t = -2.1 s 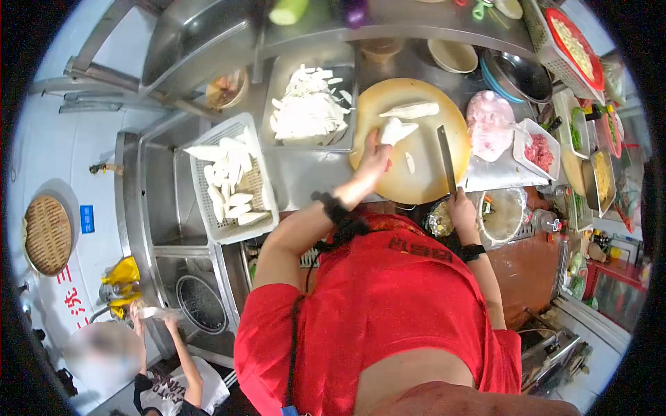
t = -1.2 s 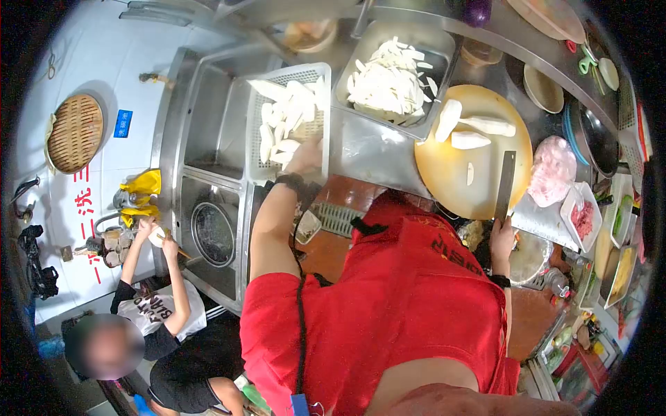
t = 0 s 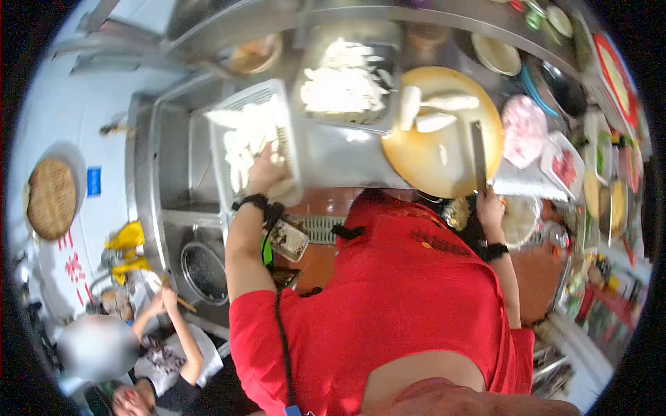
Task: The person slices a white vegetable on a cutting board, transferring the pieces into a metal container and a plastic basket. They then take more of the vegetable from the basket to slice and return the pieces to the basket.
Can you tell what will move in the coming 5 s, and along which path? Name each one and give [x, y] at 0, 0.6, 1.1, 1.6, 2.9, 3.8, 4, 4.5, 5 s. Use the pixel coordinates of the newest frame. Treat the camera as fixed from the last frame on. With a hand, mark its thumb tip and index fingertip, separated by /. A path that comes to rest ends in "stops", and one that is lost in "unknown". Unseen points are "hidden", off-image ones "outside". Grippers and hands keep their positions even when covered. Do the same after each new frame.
cleaver with dark handle: [479, 158] [467, 167] [472, 177] [477, 169] [488, 167] [466, 175] stops
peeled white vegetable piece: hidden [413, 169] [440, 143] [438, 169] [444, 165] stops
peeled white vegetable piece: hidden [425, 157] [447, 133] [434, 143] stops
left hand: [283, 164]/[268, 143] [408, 179]/[428, 150] [428, 147]/[437, 129] [434, 179]/[434, 162] [437, 171]/[439, 163] [443, 170]/[444, 165] stops
right hand: [479, 192]/[485, 189] [479, 201]/[482, 198] [486, 210]/[489, 207] [493, 203]/[496, 200] [499, 203]/[500, 199] [485, 207]/[490, 208] stops

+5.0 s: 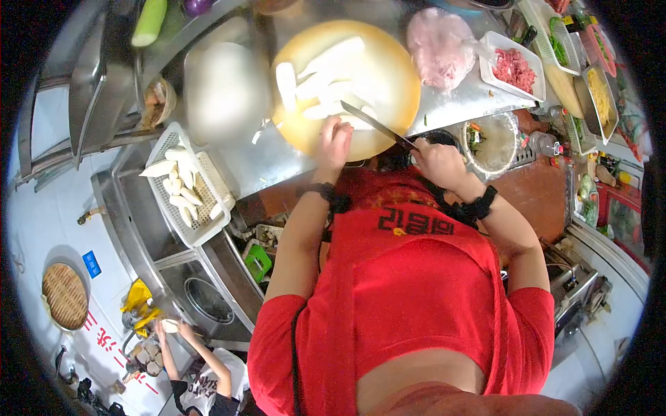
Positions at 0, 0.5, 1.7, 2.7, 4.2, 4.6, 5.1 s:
cleaver with dark handle: [377, 125] [374, 128] [379, 124] [371, 125] [376, 120] [376, 119] [386, 113]
left hand: [352, 130]/[349, 127] [351, 131]/[348, 128] [358, 132]/[350, 123] [355, 130]/[352, 128] [353, 125]/[351, 123] [353, 125]/[352, 123] [358, 124]/[353, 114]
right hand: [413, 154]/[421, 150] [409, 153]/[417, 150] [414, 151]/[422, 147] [407, 151]/[414, 145] [411, 145]/[419, 142] [411, 147]/[417, 137] [416, 142]/[424, 138]

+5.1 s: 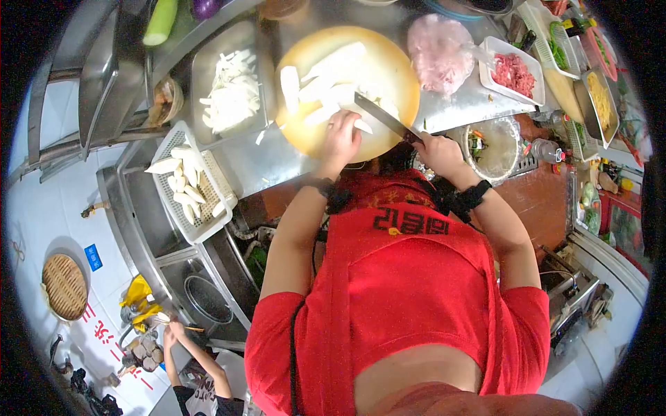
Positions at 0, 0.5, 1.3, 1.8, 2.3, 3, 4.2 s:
cleaver with dark handle: [386, 116] [380, 127] [373, 125] [372, 128] [377, 128] [370, 129] [380, 133]
left hand: [358, 126]/[353, 117] [361, 134]/[356, 126] [359, 136]/[358, 132] stops
right hand: [415, 145]/[423, 141] [411, 154]/[419, 151] [408, 152]/[414, 146] [405, 154]/[412, 149] [409, 156]/[418, 154] [402, 156]/[411, 153] [414, 161]/[423, 159]

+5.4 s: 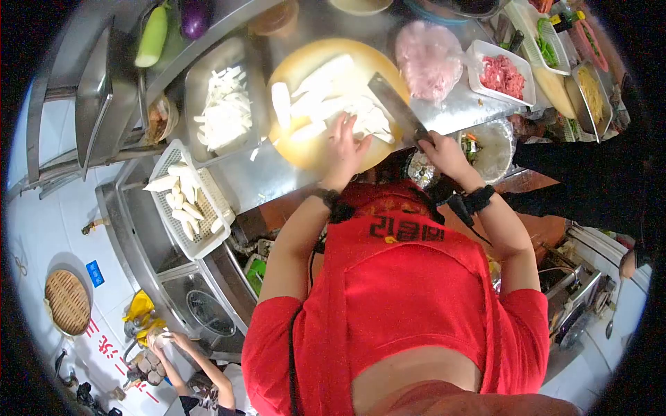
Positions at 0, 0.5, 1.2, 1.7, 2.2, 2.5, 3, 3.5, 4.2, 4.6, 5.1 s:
cleaver with dark handle: [396, 107] [388, 131] [252, 85] [270, 105] [388, 158] [385, 137] [363, 140] [357, 137] stops
peeled white vegetable piece: [309, 131] [309, 131] [309, 131] [309, 131] [309, 130] [333, 139] [342, 142] stops
bunch of white vegetable slices: [369, 121] [374, 113] [225, 110] stops
left hand: [367, 137]/[354, 120] [387, 114]/[369, 97] [215, 91]/[211, 89] [217, 101]/[198, 92] [313, 144]/[311, 130] [330, 146]/[333, 134] [341, 150]/[342, 145] stops
right hand: [420, 144]/[427, 141] [397, 159]/[399, 161] [286, 115]/[287, 97] [326, 119]/[308, 101] [435, 186]/[421, 167] [427, 173]/[416, 154] [399, 164]/[405, 157] [392, 159]/[400, 155] stops

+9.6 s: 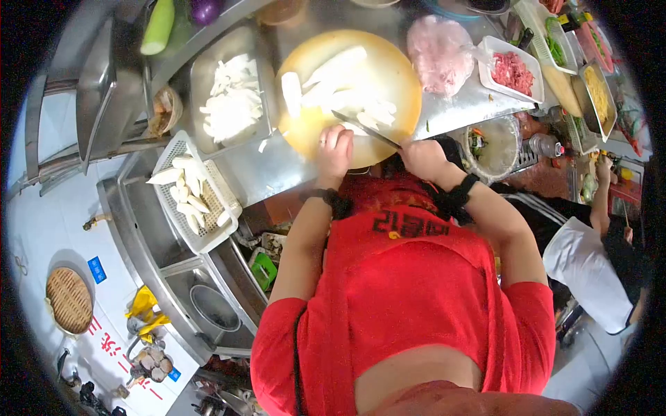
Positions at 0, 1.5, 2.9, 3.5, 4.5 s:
cleaver with dark handle: [366, 129] [374, 127] [371, 128] [377, 128] [380, 129]

